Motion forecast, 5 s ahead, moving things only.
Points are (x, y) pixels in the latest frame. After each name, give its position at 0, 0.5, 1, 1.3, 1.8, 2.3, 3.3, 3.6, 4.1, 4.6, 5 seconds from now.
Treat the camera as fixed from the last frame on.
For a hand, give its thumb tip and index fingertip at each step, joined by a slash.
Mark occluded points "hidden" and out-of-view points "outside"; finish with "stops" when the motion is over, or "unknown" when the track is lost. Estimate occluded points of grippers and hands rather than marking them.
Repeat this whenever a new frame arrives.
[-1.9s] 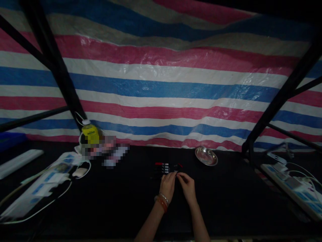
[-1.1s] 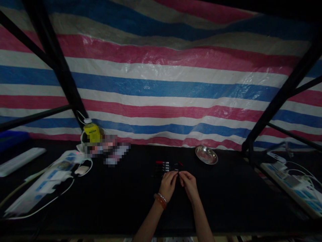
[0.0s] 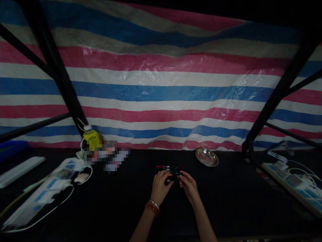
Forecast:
left hand: (172, 180)/(173, 176) (160, 182)/(160, 179) (164, 181)/(163, 179) (162, 181)/(162, 179) (160, 180)/(156, 171) (157, 177)/(157, 171) (159, 178)/(160, 174) (159, 178)/(160, 173) (161, 178)/(161, 171) (156, 180)/(160, 173) (159, 179)/(160, 177)
right hand: (180, 175)/(180, 171) (178, 174)/(180, 172) (177, 174)/(179, 171) (181, 174)/(183, 171) (173, 172)/(175, 170) (173, 173)/(174, 170) (176, 172)/(178, 169) (173, 173)/(174, 169) (172, 173)/(172, 170) (169, 178)/(167, 173) (169, 178)/(168, 172)

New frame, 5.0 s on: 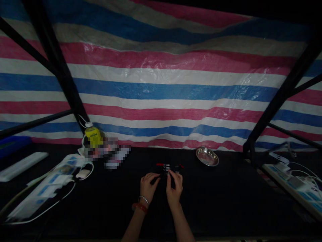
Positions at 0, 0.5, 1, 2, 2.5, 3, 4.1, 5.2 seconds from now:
left hand: (159, 178)/(160, 176) (156, 176)/(157, 175) (154, 176)/(156, 171) (157, 178)/(158, 172) (158, 179)/(158, 172) (169, 179)/(173, 173) (176, 179)/(180, 175) (166, 174)/(171, 170)
right hand: (169, 177)/(168, 171) (173, 172)/(173, 170) (170, 173)/(170, 171) (175, 174)/(173, 171) (179, 176)/(179, 170) (181, 177)/(180, 171) (181, 177)/(180, 172) (176, 174)/(175, 169)

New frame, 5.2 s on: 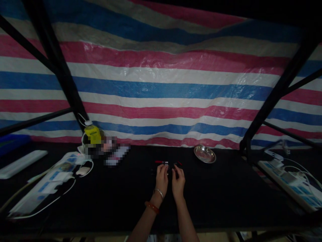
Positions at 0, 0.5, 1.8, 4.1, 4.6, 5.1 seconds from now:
left hand: (165, 171)/(169, 167) (161, 168)/(160, 166) (156, 170)/(153, 164) unknown
right hand: (175, 170)/(174, 166) (168, 172)/(165, 170) (173, 167)/(170, 165) stops

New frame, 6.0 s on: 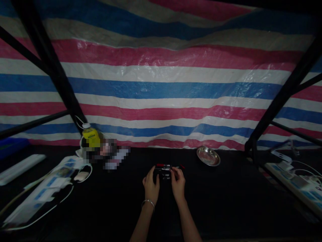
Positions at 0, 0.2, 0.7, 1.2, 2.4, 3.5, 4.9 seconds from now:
left hand: (157, 175)/(156, 167) (155, 174)/(156, 170) (155, 174)/(156, 170) (160, 175)/(162, 170) (155, 170)/(154, 166) (154, 171)/(154, 168) (178, 170)/(182, 169)
right hand: (173, 171)/(171, 168) (172, 171)/(171, 168) (172, 173)/(169, 169) (169, 176)/(168, 167) (171, 172)/(170, 169) (172, 173)/(170, 170) (178, 173)/(176, 169)

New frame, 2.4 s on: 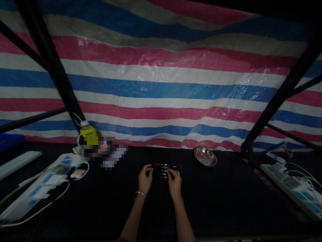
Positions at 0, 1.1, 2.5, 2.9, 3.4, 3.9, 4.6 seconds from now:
left hand: (152, 169)/(152, 166) (151, 170)/(152, 167) (175, 170)/(179, 169) (174, 172)/(178, 171) (175, 176)/(177, 176) (175, 187)/(180, 184) (167, 195)/(166, 188)
right hand: (168, 171)/(167, 168) (169, 172)/(167, 169) (175, 173)/(173, 169) (178, 174)/(175, 169) (177, 175)/(175, 171) (184, 171)/(184, 169) (189, 172)/(189, 171)

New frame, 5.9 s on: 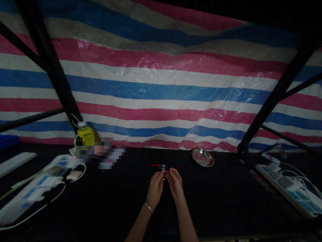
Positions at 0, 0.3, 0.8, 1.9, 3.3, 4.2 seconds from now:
red marker cap: (178, 167) (178, 167) (178, 167) (171, 167) (168, 166) hidden
left hand: (162, 177)/(167, 169) (162, 177)/(164, 174) (163, 178)/(166, 177) (154, 170)/(151, 164) (153, 168)/(152, 164) (149, 168)/(149, 165)

